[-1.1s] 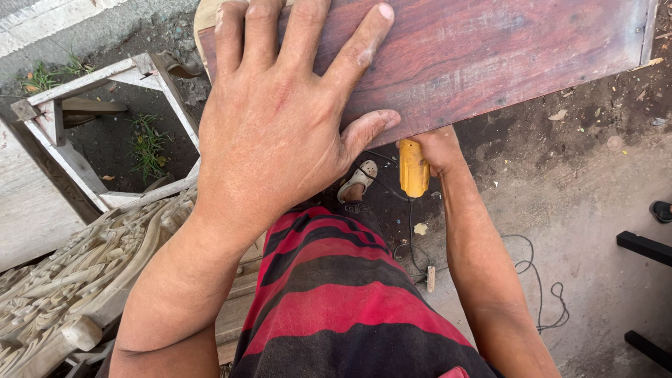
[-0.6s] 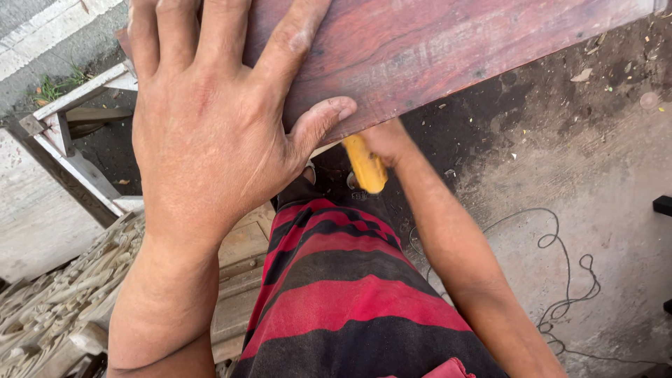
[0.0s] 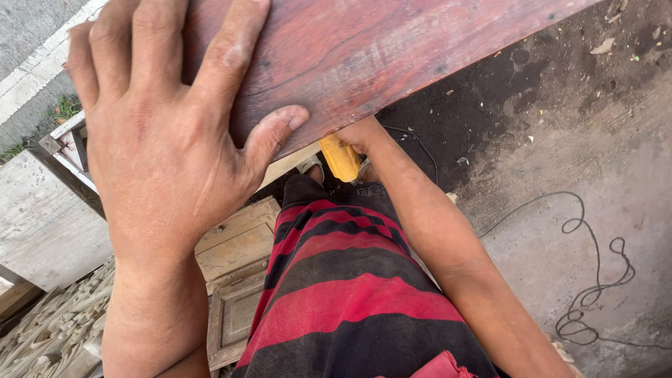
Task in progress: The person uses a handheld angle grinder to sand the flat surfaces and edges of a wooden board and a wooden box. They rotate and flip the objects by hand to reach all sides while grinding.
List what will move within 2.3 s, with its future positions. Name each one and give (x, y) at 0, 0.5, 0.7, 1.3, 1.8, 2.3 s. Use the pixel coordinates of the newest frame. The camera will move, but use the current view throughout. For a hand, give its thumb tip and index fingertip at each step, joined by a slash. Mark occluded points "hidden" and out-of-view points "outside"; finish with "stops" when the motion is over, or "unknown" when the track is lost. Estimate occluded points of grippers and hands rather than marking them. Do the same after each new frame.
yellow angle grinder: (339, 156) (386, 135) (371, 172) (371, 164) (366, 171) (392, 150)
left hand: (279, 137)/(243, 28) (279, 136)/(234, 22) (281, 134)/(234, 17) (276, 136)/(220, 16) (267, 131)/(220, 32) (263, 132)/(208, 32)
right hand: (331, 124)/(328, 95) (374, 81)/(371, 77) (346, 136)/(346, 123) (351, 125)/(351, 112) (343, 152)/(346, 135) (367, 124)/(374, 106)

